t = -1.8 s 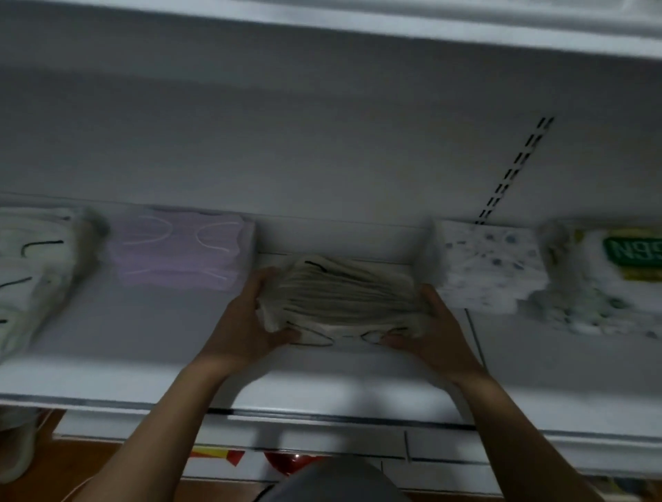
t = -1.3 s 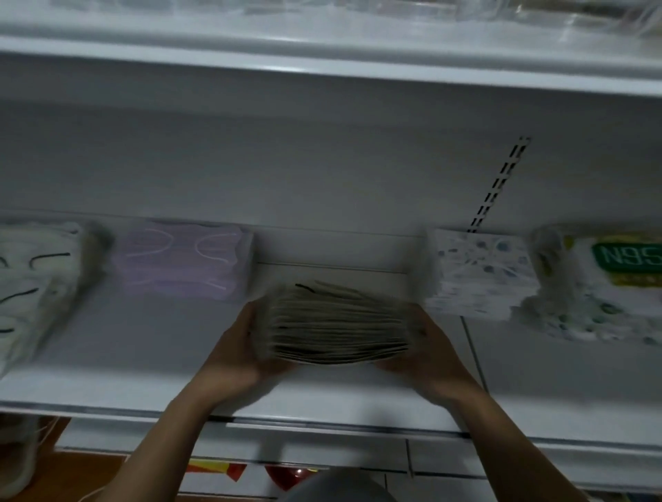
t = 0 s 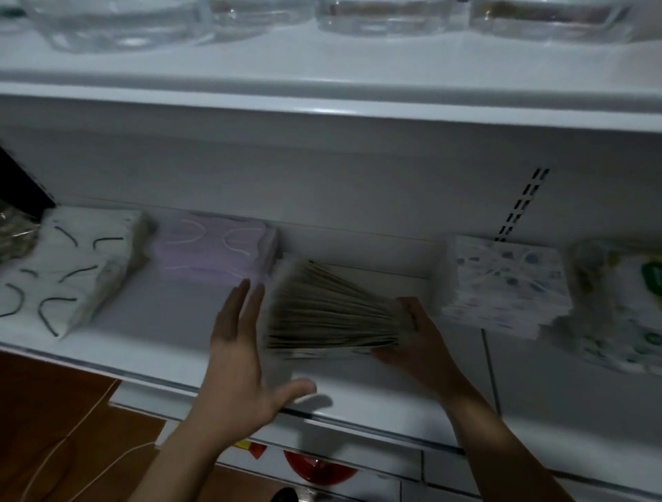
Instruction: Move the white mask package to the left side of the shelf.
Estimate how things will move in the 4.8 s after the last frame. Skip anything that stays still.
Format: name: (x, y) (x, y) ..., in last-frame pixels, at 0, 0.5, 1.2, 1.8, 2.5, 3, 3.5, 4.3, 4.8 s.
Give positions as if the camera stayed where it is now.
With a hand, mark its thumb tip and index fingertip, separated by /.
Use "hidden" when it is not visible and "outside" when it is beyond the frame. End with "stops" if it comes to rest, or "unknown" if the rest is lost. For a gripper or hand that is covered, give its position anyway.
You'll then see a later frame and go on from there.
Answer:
off-white mask package with black ear loops: (333, 313) (335, 317) (350, 326) (358, 325) (342, 323) (351, 322) (352, 339) (318, 336) (344, 283)
left hand: (319, 380)/(268, 281) (304, 359)/(272, 280) (305, 357)/(299, 284) (321, 361)/(306, 300) (321, 360)/(303, 306) (321, 357)/(305, 307) (304, 364)/(303, 316) (276, 345)/(270, 314) (313, 266)/(308, 269)
right hand: (371, 352)/(387, 312) (374, 355)/(372, 308) (389, 366)/(389, 317) (394, 361)/(433, 303) (333, 306)/(365, 261) (338, 352)/(388, 280) (369, 381)/(404, 302) (353, 333)/(370, 303) (368, 276)/(387, 278)

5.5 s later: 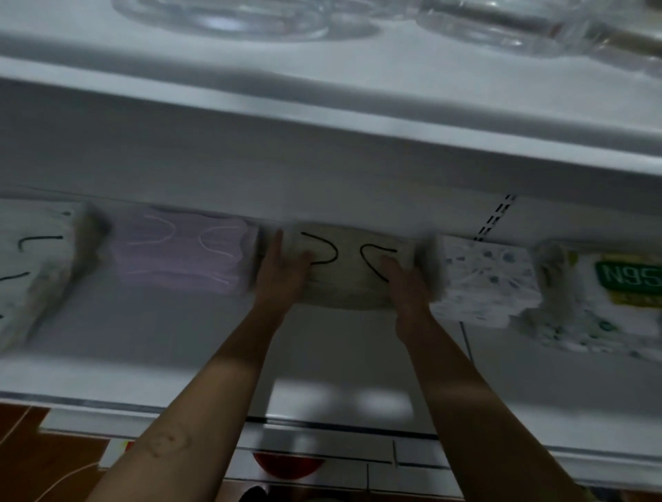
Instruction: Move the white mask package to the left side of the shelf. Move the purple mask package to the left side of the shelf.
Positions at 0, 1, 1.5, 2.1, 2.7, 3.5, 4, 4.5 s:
left hand: (307, 252)/(279, 230) (314, 275)/(272, 245) (308, 296)/(292, 274) (183, 312)/(151, 306) (142, 276)/(110, 246) (130, 277)/(134, 276) (133, 264)/(136, 266) (135, 275)/(138, 273)
right hand: (382, 256)/(393, 259) (355, 268)/(370, 242) (349, 269)/(363, 244) (257, 327)/(256, 295) (204, 288)/(253, 261) (215, 286)/(211, 284) (218, 276)/(210, 272) (229, 276)/(220, 278)

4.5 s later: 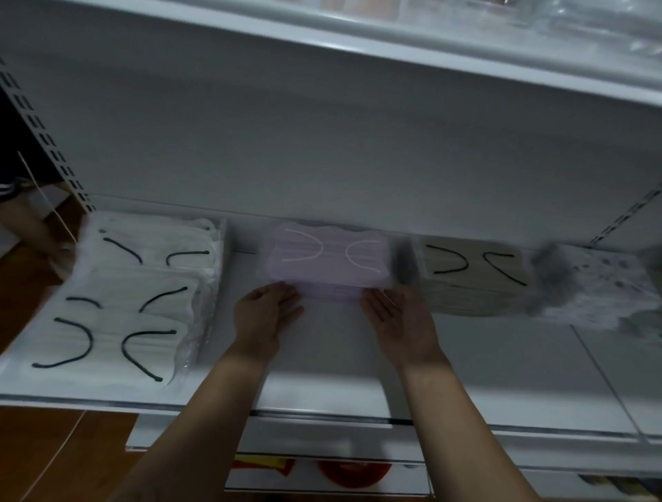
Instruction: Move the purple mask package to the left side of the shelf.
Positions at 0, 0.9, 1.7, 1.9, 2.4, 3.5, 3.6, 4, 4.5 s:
purple mask package: (329, 261) (329, 262) (326, 264) (326, 275) (323, 274) (322, 322) (321, 321) (322, 307) (325, 300)
left hand: (285, 287)/(290, 285) (290, 242)/(291, 259) (285, 280)/(242, 279) (298, 287)/(265, 272) (299, 263)/(289, 265) (293, 373)/(261, 286) (292, 368)/(263, 285) (292, 352)/(257, 278) (301, 333)/(265, 269)
right hand: (386, 287)/(385, 289) (372, 270)/(376, 268) (371, 292)/(382, 299) (356, 286)/(371, 291) (344, 269)/(364, 277) (354, 371)/(382, 299) (354, 374)/(378, 304) (357, 351)/(386, 289) (357, 338)/(371, 298)

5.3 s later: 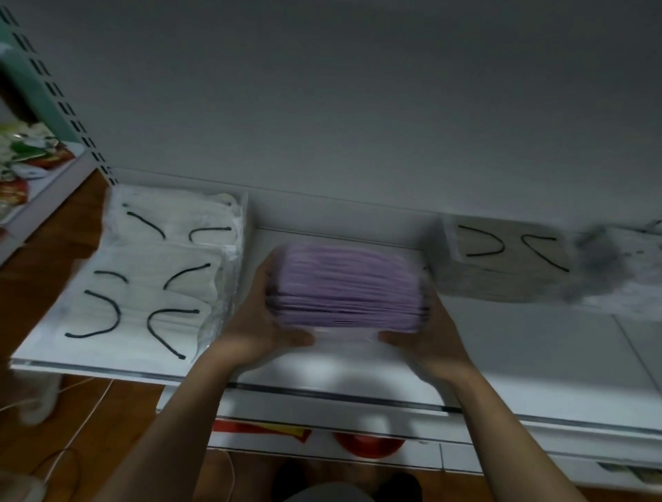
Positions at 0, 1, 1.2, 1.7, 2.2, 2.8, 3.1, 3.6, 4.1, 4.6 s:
purple mask package: (348, 290) (338, 244) (339, 244) (337, 243) (338, 240) (336, 241) (335, 245) stops
left hand: (318, 339)/(289, 252) (310, 233)/(300, 244) (315, 218)/(296, 239) (322, 258)/(272, 220) (322, 257)/(272, 228) (314, 280)/(282, 230) (302, 265)/(275, 234) (310, 271)/(287, 246) (307, 262)/(284, 241) (332, 257)/(279, 245)
right hand: (376, 344)/(397, 285) (365, 241)/(383, 249) (364, 228)/(369, 241) (380, 232)/(398, 245) (354, 279)/(388, 237) (359, 273)/(386, 227) (364, 278)/(390, 235) (355, 277)/(399, 232) (374, 276)/(413, 236) (375, 249)/(396, 225)

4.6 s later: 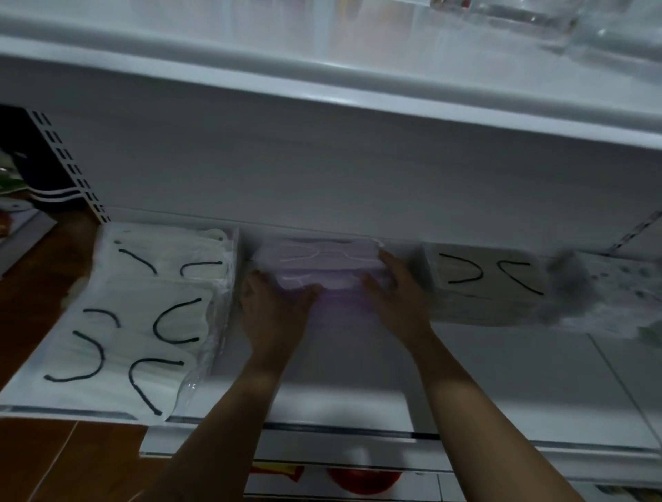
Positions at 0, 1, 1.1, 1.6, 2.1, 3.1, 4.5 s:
purple mask package: (325, 277) (330, 273) (328, 273) (332, 294) (333, 304) (334, 320) (355, 313)
left hand: (322, 288)/(270, 277) (289, 209)/(276, 240) (297, 221)/(277, 239) (294, 286)/(287, 279) (304, 283)/(288, 296) (304, 354)/(268, 287) (309, 342)/(306, 319)
right hand: (363, 279)/(382, 255) (372, 227)/(360, 244) (369, 234)/(364, 242) (365, 267)/(383, 275) (369, 287)/(389, 294) (376, 343)/(404, 278) (301, 368)/(303, 283)

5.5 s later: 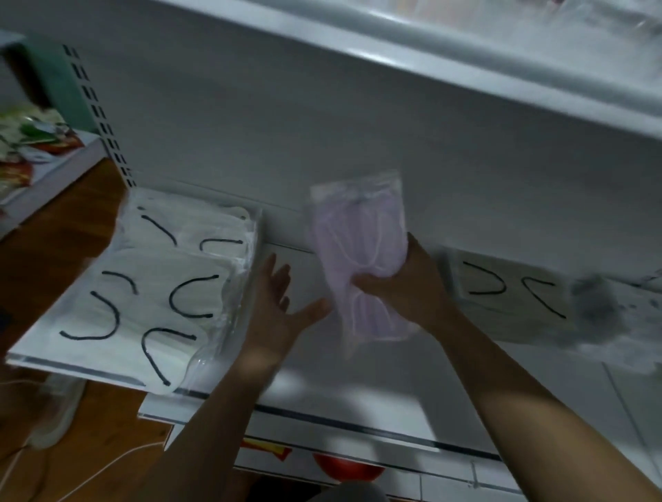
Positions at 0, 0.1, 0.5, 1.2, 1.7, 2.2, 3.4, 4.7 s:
purple mask package: (362, 257) (363, 263) (365, 290) (358, 278) (335, 292) (342, 307) (371, 323) (385, 333)
left hand: (341, 310)/(280, 253) (353, 295)/(303, 239) (362, 313)/(340, 259) (369, 304)/(351, 253) (368, 297)/(358, 287) (346, 366)/(339, 264) (343, 346)/(347, 297) (350, 353)/(332, 310)
right hand: (349, 280)/(375, 243) (343, 290)/(362, 252) (363, 306)/(366, 271) (345, 291)/(363, 248) (343, 331)/(363, 257) (373, 324)/(353, 266) (391, 352)/(419, 266) (417, 365)/(424, 335)

